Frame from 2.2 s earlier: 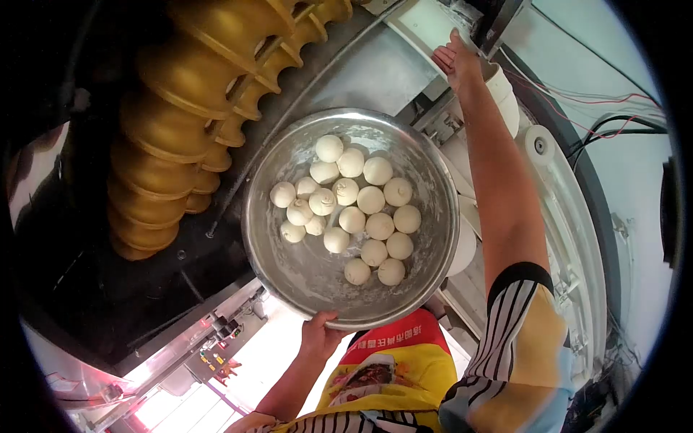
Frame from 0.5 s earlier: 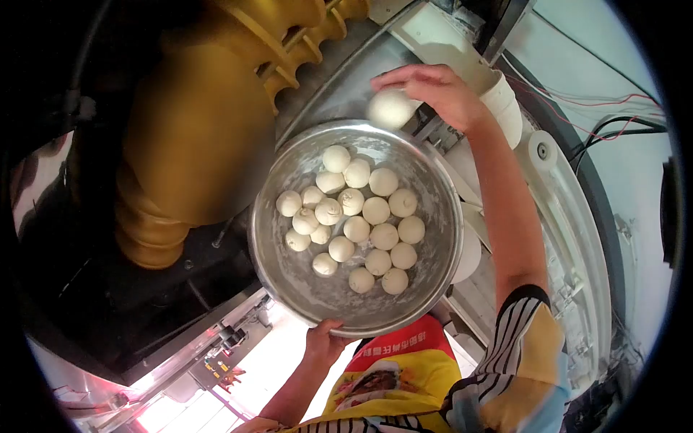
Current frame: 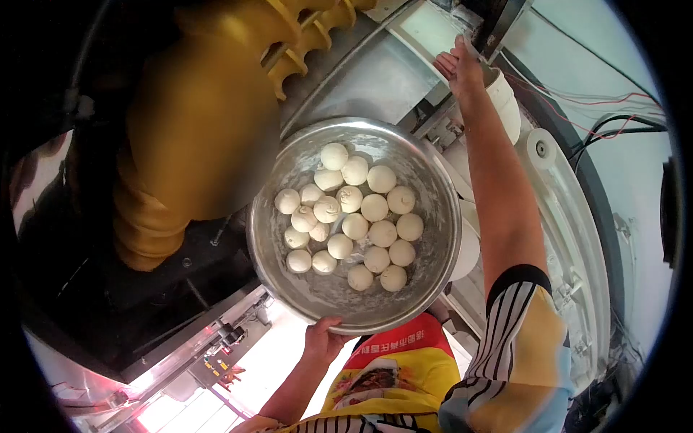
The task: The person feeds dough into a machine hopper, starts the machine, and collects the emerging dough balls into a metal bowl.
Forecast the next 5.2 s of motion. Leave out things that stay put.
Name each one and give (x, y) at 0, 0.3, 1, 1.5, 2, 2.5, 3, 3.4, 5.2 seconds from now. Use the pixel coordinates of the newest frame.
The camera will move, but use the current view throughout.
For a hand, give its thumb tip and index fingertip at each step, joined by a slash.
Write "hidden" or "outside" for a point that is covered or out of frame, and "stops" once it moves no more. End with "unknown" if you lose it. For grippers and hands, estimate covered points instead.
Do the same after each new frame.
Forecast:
large metal bowl: (354, 225) (353, 226) (354, 226) (353, 226) (354, 225) (354, 226) (354, 225) (355, 225) (344, 238)
white dough ball: hidden (443, 54) (316, 244) stops
white dough ball: hidden hidden hidden (443, 61) (339, 287) stops
white dough ball: hidden hidden hidden hidden hidden (443, 64) (279, 225) stops
right hand: (460, 38)/(451, 48) (451, 38)/(449, 44) (452, 36)/(446, 45) (443, 36)/(442, 38) (455, 34)/(447, 42) (440, 39)/(444, 40) (450, 35)/(446, 42) (448, 35)/(442, 43) (449, 65)/(459, 54)

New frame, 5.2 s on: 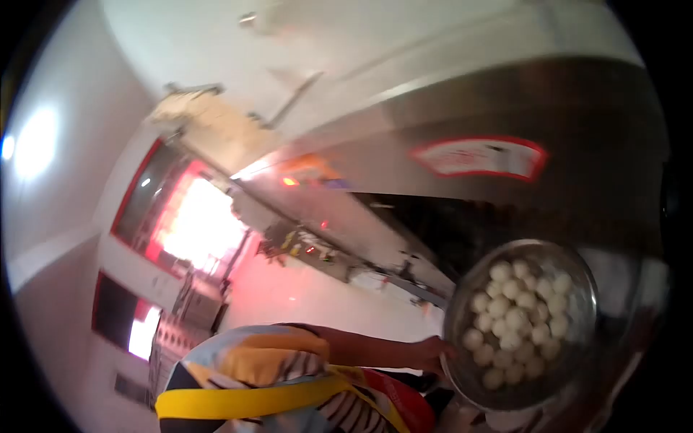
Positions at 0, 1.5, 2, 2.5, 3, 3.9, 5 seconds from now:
white dough ball: hidden (650, 275) (591, 292) (546, 270) stops
white dough ball: hidden hidden hidden hidden (607, 288) (545, 298) (545, 298)
white dough ball: hidden hidden hidden hidden hidden (638, 311) (530, 256)
left hand: (455, 358)/(458, 355) (447, 353)/(449, 349) stops

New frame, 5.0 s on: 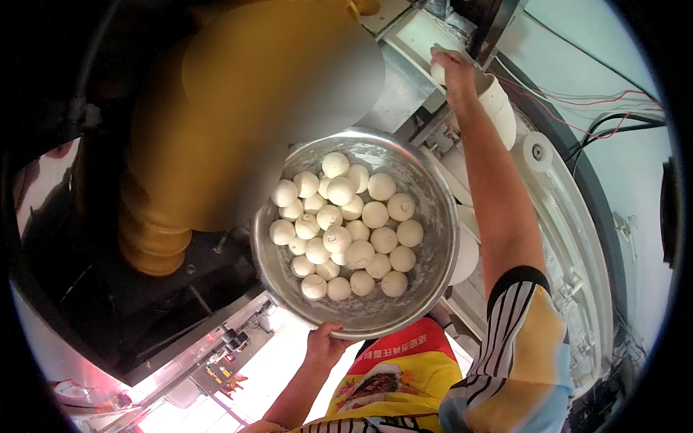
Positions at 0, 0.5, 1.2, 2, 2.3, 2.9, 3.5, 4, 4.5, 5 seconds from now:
white dough ball: (439, 71) (309, 205) stops
white dough ball: hidden hidden (444, 67) (355, 218) stops
white dough ball: hidden hidden hidden (408, 37) (442, 65) (283, 256) stops
white dough ball: hidden hidden hidden hidden hidden hidden (324, 248) (341, 273) stops
white dough ball: hidden hidden hidden hidden hidden hidden hidden hidden (395, 128) (378, 279)
right hand: (435, 51)/(435, 53) (448, 47)/(441, 54) (441, 52)/(440, 49) (448, 43)/(443, 54) (433, 51)/(438, 50) (451, 43)/(444, 58) (406, 68)/(400, 67) (447, 44)/(443, 54) (400, 92)/(395, 90) (451, 41)/(441, 55)

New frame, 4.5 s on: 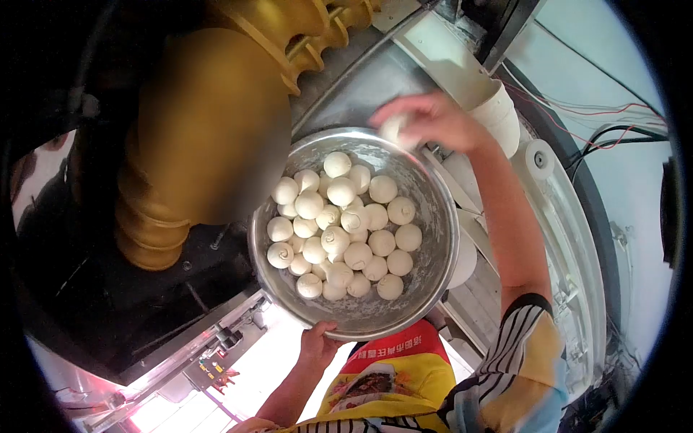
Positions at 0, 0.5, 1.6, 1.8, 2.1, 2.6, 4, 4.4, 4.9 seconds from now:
large metal bowl: (354, 234) (353, 234) (344, 244) (342, 249) (334, 251) (345, 237) (352, 234) stops
white dough ball: (398, 130) (375, 281) hidden hidden hidden hidden hidden hidden hidden
white dough ball: hidden hidden hidden hidden hidden hidden (431, 57) (395, 131) (375, 167)
right hand: (408, 94)/(402, 92) (459, 45)/(447, 58) (465, 57)/(453, 52) (456, 47)/(448, 44) (422, 68)/(417, 54) (453, 53)/(447, 53) (448, 45)/(449, 48) (421, 76)/(415, 69) (454, 45)/(446, 51)

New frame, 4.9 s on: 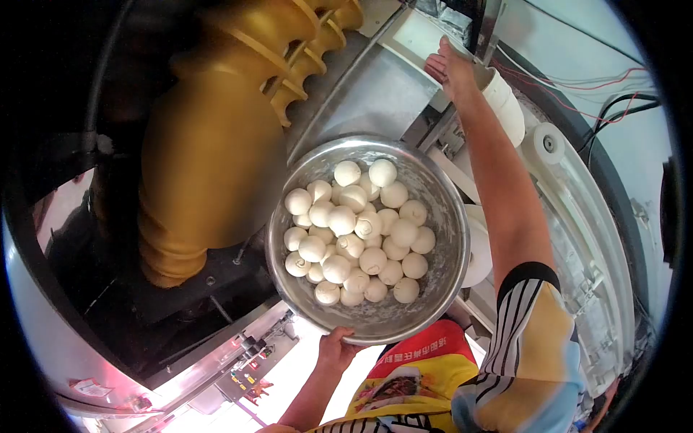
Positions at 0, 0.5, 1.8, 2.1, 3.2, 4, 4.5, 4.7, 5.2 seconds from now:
white dough ball: hidden (441, 61) (415, 193) stops
white dough ball: hidden hidden (344, 174) (323, 175) stops
white dough ball: hidden hidden hidden hidden hidden hidden (402, 38) (434, 58) (323, 216)
right hand: (442, 39)/(436, 47) (426, 54)/(429, 47) (422, 52)/(416, 49) (442, 42)/(438, 47) (446, 39)/(439, 46) (437, 47)/(430, 49) (443, 38)/(438, 46) (431, 43)/(433, 45) (442, 36)/(438, 44)

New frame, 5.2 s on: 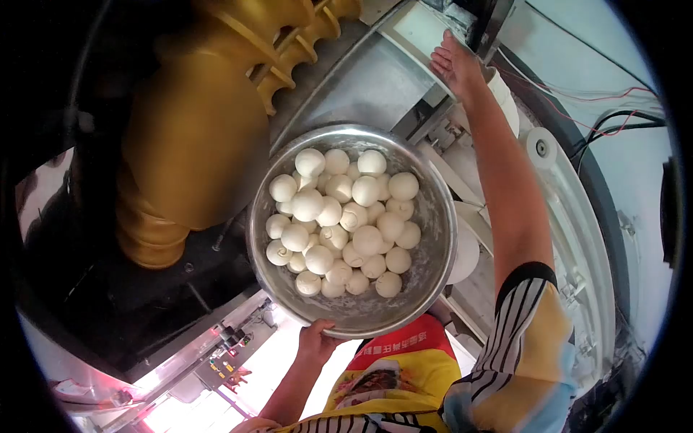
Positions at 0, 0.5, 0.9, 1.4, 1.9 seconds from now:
white dough ball: hidden (438, 65) (369, 209) (391, 203) (391, 203)
right hand: (446, 31)/(440, 39) (434, 38)/(433, 41) (430, 50)/(421, 50) (443, 32)/(437, 41) (370, 113)/(366, 110)

